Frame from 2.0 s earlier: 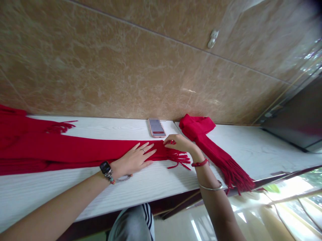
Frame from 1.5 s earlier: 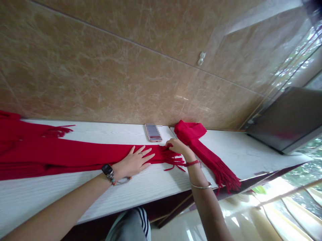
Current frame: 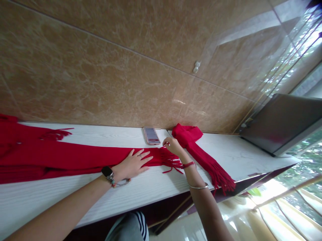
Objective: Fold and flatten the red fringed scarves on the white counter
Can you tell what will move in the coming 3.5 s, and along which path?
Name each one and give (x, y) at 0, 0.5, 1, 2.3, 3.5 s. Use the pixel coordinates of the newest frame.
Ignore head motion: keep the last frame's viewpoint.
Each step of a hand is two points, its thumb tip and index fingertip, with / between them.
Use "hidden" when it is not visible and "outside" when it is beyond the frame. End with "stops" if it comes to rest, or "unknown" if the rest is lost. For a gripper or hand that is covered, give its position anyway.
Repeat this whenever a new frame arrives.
long folded red fringed scarf: (82, 159) (83, 159) (81, 159) (75, 157) (73, 160)
left hand: (149, 168)/(153, 158) (148, 168)/(153, 158) (149, 167)/(153, 158) (148, 167)/(152, 158) (133, 163)/(138, 155)
right hand: (167, 145)/(164, 146) (170, 145)/(167, 145) (175, 145)/(171, 145) (178, 155)/(178, 150) (152, 158)/(147, 155)

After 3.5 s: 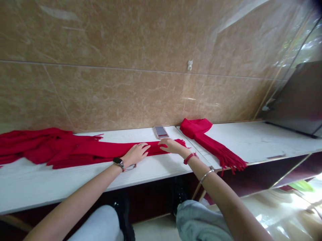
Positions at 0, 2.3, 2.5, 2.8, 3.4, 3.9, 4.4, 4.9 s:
right hand: (161, 148)/(158, 146) (170, 152)/(167, 154) (170, 150)/(169, 152) (169, 150)/(169, 153) (169, 151)/(168, 153) (155, 155)/(152, 146) (163, 157)/(164, 147) (134, 152)/(136, 144)

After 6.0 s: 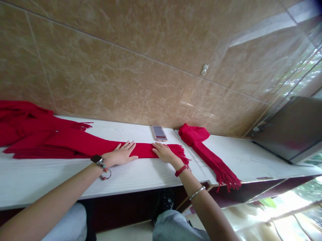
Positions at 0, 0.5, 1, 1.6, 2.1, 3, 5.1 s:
long folded red fringed scarf: (98, 146) (99, 146) (93, 144) (93, 150) (90, 150) (83, 152) hidden
left hand: (138, 157)/(136, 145) (135, 158)/(135, 145) (121, 158)/(121, 142) (73, 163)/(84, 138) (32, 158)/(38, 137) outside unknown
right hand: (153, 150)/(152, 145) (170, 152)/(169, 142) unknown

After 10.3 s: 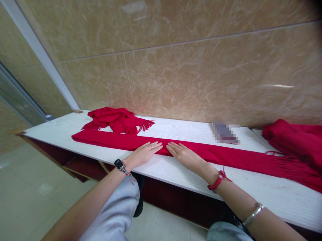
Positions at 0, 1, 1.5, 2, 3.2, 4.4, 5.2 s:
left hand: (151, 152)/(162, 147) (169, 160)/(173, 150) (183, 164)/(187, 154) (191, 161)/(193, 152) (215, 161)/(216, 151) (205, 160)/(198, 148) (96, 142)/(101, 138)
right hand: (176, 152)/(166, 148) (182, 161)/(180, 147) (201, 165)/(201, 148) (208, 164)/(206, 149) (237, 166)/(228, 152) (216, 148)/(213, 140) (119, 149)/(120, 141)

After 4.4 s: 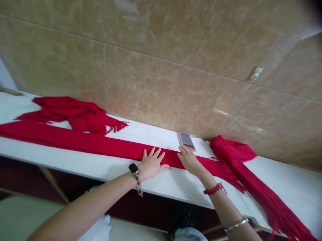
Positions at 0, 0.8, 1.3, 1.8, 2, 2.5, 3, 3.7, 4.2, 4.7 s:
left hand: (168, 166)/(165, 154) (41, 141)/(50, 136) (6, 137)/(19, 136) (7, 139)/(18, 134) (10, 140)/(15, 136) (0, 136)/(5, 138) outside/(7, 140) (48, 144)/(56, 136) (72, 147)/(79, 140) (117, 142)/(117, 137)
right hand: (179, 155)/(177, 148) (76, 152)/(80, 142) (70, 148)/(66, 145) (72, 147)/(69, 145) (72, 147)/(71, 148) (69, 148)/(67, 147) (69, 152)/(65, 151) (62, 155)/(62, 145) (75, 158)/(81, 145) (116, 154)/(122, 143)

